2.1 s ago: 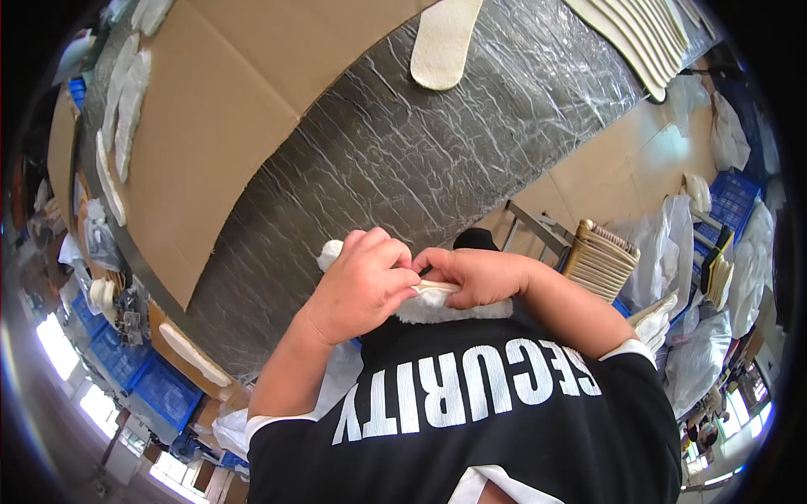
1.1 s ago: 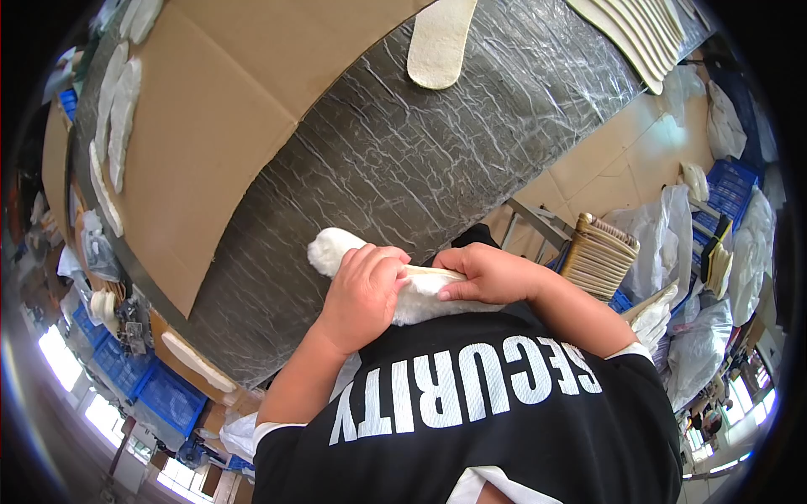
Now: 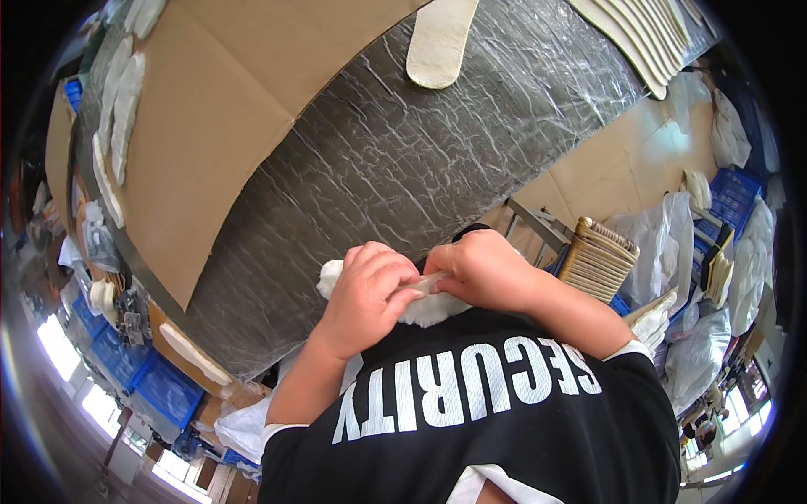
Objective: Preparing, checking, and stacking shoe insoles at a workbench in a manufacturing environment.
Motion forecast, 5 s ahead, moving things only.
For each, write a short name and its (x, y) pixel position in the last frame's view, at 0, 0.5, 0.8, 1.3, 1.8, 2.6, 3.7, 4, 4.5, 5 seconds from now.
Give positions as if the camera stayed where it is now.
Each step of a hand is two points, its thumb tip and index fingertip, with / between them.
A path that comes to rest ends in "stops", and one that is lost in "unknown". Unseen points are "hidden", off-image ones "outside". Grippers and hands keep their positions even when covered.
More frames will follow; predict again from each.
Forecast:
white fleece-lined insole: (422, 300) (424, 296) (422, 290) (426, 301) (432, 301) (437, 305) (441, 302) (443, 302) (449, 299) (454, 299)
left hand: (408, 290)/(405, 281) (408, 297)/(412, 288) (405, 295)/(407, 287) (418, 302)/(416, 296) (421, 292)/(418, 288) (410, 302)/(414, 298) (421, 293)/(421, 291) (423, 291)/(420, 290) (413, 297)/(414, 283) (425, 293)/(430, 289)
right hand: (433, 294)/(434, 276) (443, 292)/(442, 276) (445, 293)/(445, 276) (450, 299)/(444, 288) (450, 297)/(443, 282) (456, 298)/(450, 287) (461, 294)/(453, 281) stops

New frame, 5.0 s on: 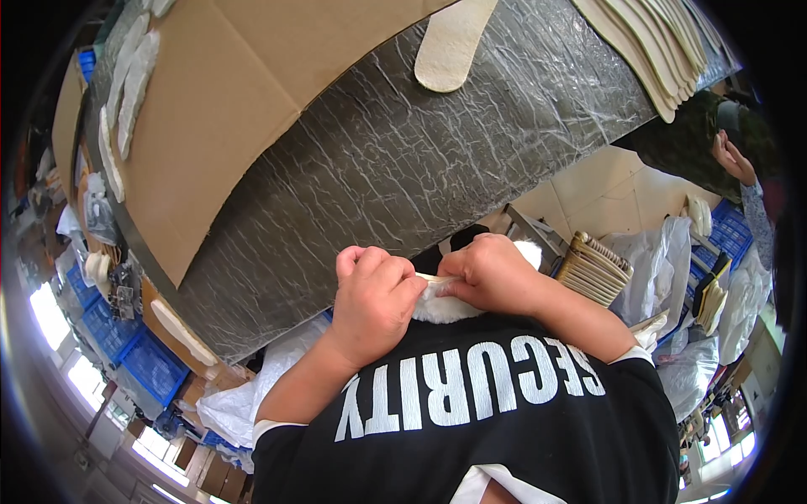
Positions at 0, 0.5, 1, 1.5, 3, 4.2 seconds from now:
left hand: (413, 291)/(418, 287) (418, 295)/(420, 286) (413, 287)/(419, 285) (416, 292)/(410, 278) (392, 300)/(390, 292) (377, 293)/(369, 283)

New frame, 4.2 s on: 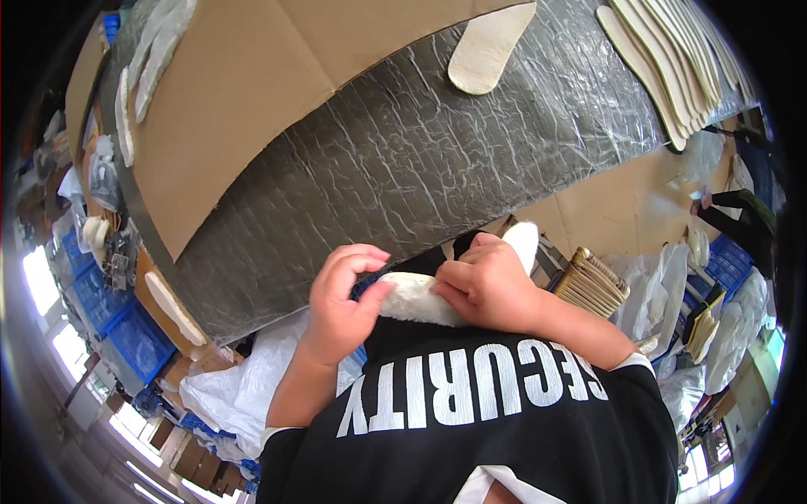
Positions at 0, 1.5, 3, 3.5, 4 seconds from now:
left hand: (386, 284)/(380, 273) (401, 274)/(398, 270) (408, 278)/(409, 272) (414, 278)/(412, 270) (400, 266)/(395, 264)
right hand: (438, 293)/(449, 289) (452, 284)/(456, 273) (451, 259)/(468, 263) (449, 263)/(464, 263) (444, 271)/(461, 265)

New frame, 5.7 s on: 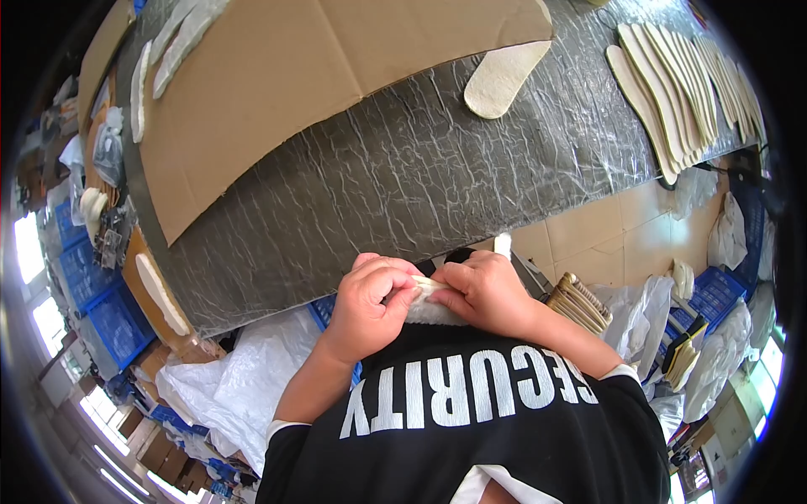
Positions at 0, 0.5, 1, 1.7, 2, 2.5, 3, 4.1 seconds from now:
white fleece-lined insole: (451, 297) (453, 301) (450, 289) (419, 227) (413, 229) (414, 232) (405, 232) (431, 224)
left hand: (408, 287)/(404, 287) (404, 310)/(392, 291) (418, 296)/(412, 294) (339, 246)/(335, 246) (337, 245)/(332, 246) (349, 257)/(334, 252) (348, 257)/(339, 259) (405, 261)/(365, 205)
right hand: (431, 301)/(442, 287) (445, 296)/(451, 291) (441, 282)/(453, 277) (374, 248)/(360, 216) (390, 252)/(359, 244) (390, 268)/(365, 252) (392, 269)/(362, 262) (397, 279)/(377, 208)

